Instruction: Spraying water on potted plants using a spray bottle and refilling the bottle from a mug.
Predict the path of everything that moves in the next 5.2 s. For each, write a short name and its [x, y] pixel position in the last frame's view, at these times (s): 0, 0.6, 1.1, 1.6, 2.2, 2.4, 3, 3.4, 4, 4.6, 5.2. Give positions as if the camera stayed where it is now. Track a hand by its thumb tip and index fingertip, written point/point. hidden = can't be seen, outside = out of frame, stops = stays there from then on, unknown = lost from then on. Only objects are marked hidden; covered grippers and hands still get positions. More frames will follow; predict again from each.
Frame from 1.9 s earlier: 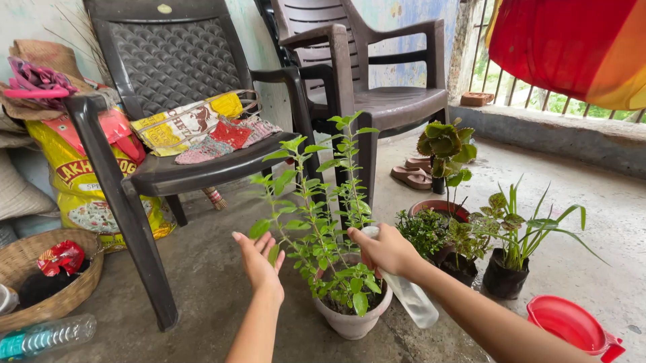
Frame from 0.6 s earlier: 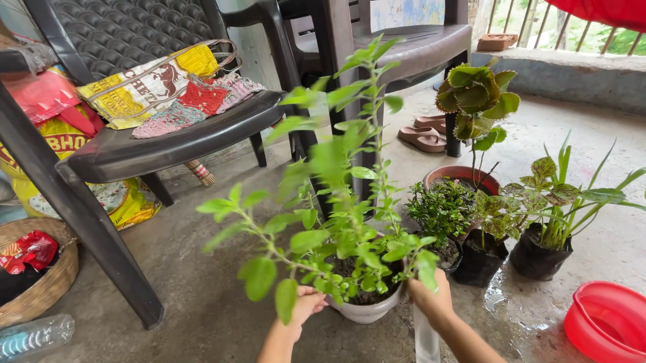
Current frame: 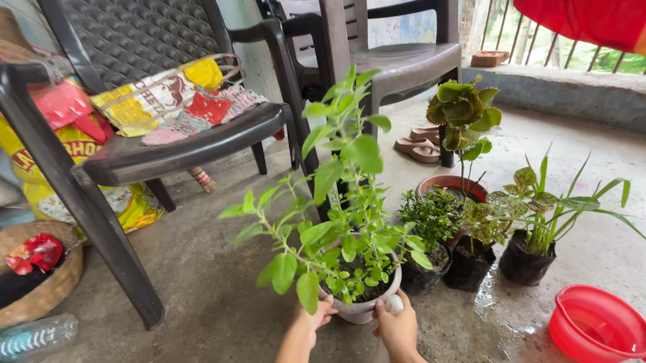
clear plastic spray bottle: [395, 318] [405, 309] [410, 288] [386, 290] [353, 274] [359, 269] [344, 279] [337, 282] [357, 299] [431, 276] [490, 255]
left hand: [330, 298]/[328, 299] [363, 297]/[363, 310] unknown
right hand: [377, 301]/[391, 288] [395, 276]/[400, 271] [404, 263]/[409, 260] [379, 251]/[396, 247] [357, 225]/[356, 217] [360, 205]/[347, 205] [333, 206]/[325, 243] [313, 210]/[300, 208] [330, 225]/[322, 226] [419, 180]/[394, 207] [481, 141]/[435, 173]

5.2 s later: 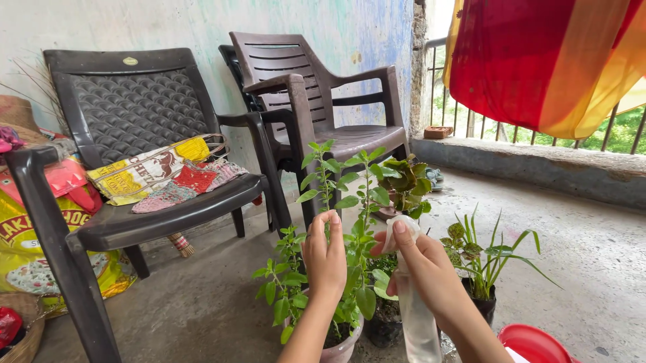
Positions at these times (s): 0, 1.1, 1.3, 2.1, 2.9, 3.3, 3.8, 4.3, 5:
clear plastic spray bottle: [414, 302] [426, 312] [429, 305] [409, 332] [392, 346] [398, 334] [404, 340] [395, 362] outside
left hand: [335, 218]/[334, 217] [327, 219]/[326, 221] [332, 222]/[331, 222] [331, 225]/[328, 228] [330, 230]/[330, 229] [373, 272]/[360, 232] [336, 256]/[324, 238] [327, 256]/[316, 240] [333, 260]/[328, 240]
right hand: [398, 219]/[375, 241] [400, 225]/[381, 260] [405, 219]/[381, 241] [374, 249]/[377, 298] [371, 272]/[365, 304] [397, 260]/[373, 289] [404, 266]/[377, 289] [381, 285]/[373, 330] [333, 319]/[333, 360]

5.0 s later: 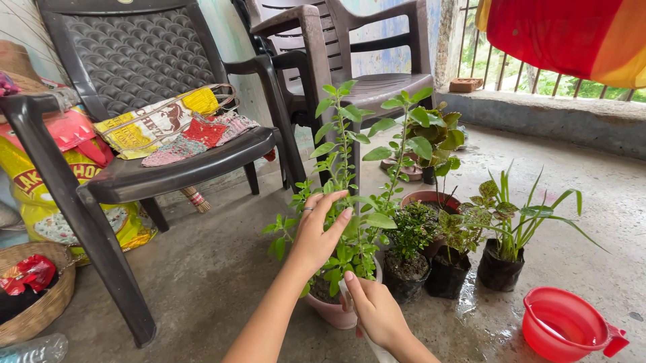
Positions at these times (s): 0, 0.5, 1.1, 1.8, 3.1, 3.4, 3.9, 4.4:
clear plastic spray bottle: [369, 333] [361, 330] [413, 295] [409, 293] [388, 313] [409, 301] [414, 302] [411, 289]
left hand: [349, 212]/[344, 192] [347, 217]/[345, 196] [332, 210]/[322, 191] [329, 214]/[319, 191] [320, 205]/[317, 191] stops
right hand: [349, 272]/[348, 310] [344, 266]/[343, 302] [412, 226]/[394, 265] [393, 226]/[389, 268] [353, 244]/[360, 282] [382, 229]/[377, 265] [392, 231]/[386, 264] [405, 218]/[390, 255]

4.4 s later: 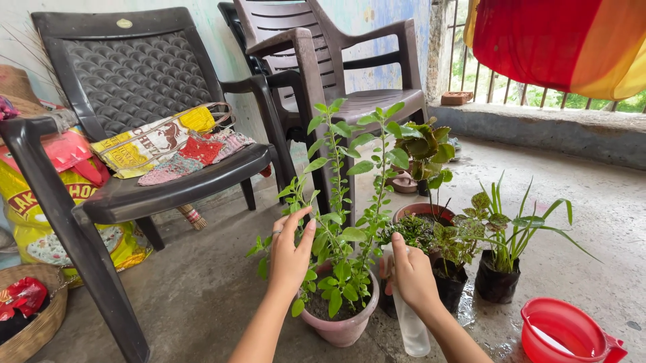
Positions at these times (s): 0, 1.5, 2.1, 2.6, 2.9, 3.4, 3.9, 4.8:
clear plastic spray bottle: [407, 306] [414, 270] [399, 290] [380, 309] [375, 323] [372, 342] [374, 357] outside
left hand: [312, 222]/[309, 209] [314, 221]/[310, 207] [316, 221]/[310, 206] [318, 223]/[313, 206] [318, 226]/[313, 206] [320, 233]/[319, 212] [251, 270]/[252, 263] [305, 330]/[303, 334]
right hand: [398, 234]/[385, 271] [418, 203]/[393, 232] [378, 219]/[371, 254] [349, 242]/[346, 270] [344, 255]/[345, 287] [343, 267]/[346, 307] [375, 297]/[372, 305] [362, 313]/[365, 302]

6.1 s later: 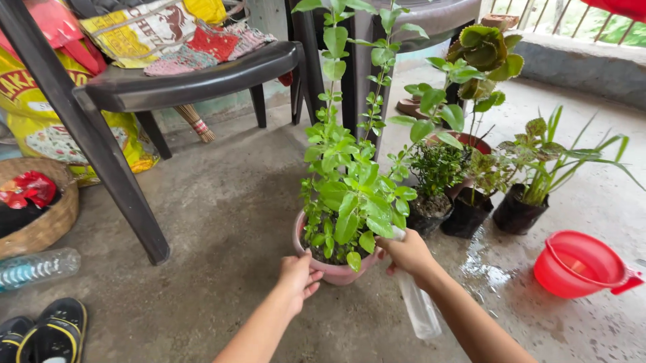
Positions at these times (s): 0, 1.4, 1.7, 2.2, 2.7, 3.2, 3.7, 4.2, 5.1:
clear plastic spray bottle: [414, 290] [378, 281] [376, 264] [413, 269] [405, 279] [402, 283] [403, 279] [390, 274] [397, 287]
left hand: [308, 251]/[314, 261] [381, 311]/[369, 286] [386, 294]/[376, 277] [354, 274]/[360, 247] [327, 267]/[332, 248] [328, 266]/[331, 244] [327, 265]/[331, 243] [327, 265]/[333, 243] [315, 260]/[325, 240]
right hand: [377, 239]/[376, 242] [378, 219]/[372, 219] [374, 231]/[367, 212] [420, 211]/[394, 231] [395, 218]/[368, 245] [392, 224]/[373, 258] [389, 221]/[371, 247] [385, 214]/[356, 227] [366, 233]/[368, 263]

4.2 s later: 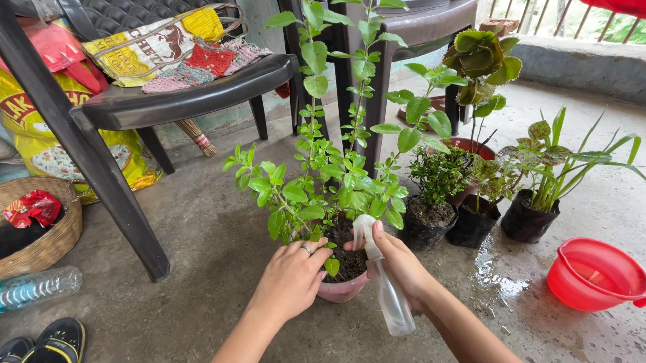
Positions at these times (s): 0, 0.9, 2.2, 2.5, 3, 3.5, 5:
clear plastic spray bottle: [386, 282] [394, 296] [372, 314] [384, 312] [399, 296] [391, 285] [399, 284]
left hand: [322, 274]/[328, 252] [310, 269]/[320, 249] [299, 263]/[322, 245] [299, 264]/[322, 246] [304, 267]/[320, 249] [304, 266]/[318, 252] [301, 262]/[319, 243]
right hand: [378, 221]/[351, 235] [361, 240]/[365, 272] [321, 299]/[341, 290] [330, 297]/[346, 291] [353, 260]/[373, 279] [343, 254]/[362, 261] [346, 252]/[374, 264]

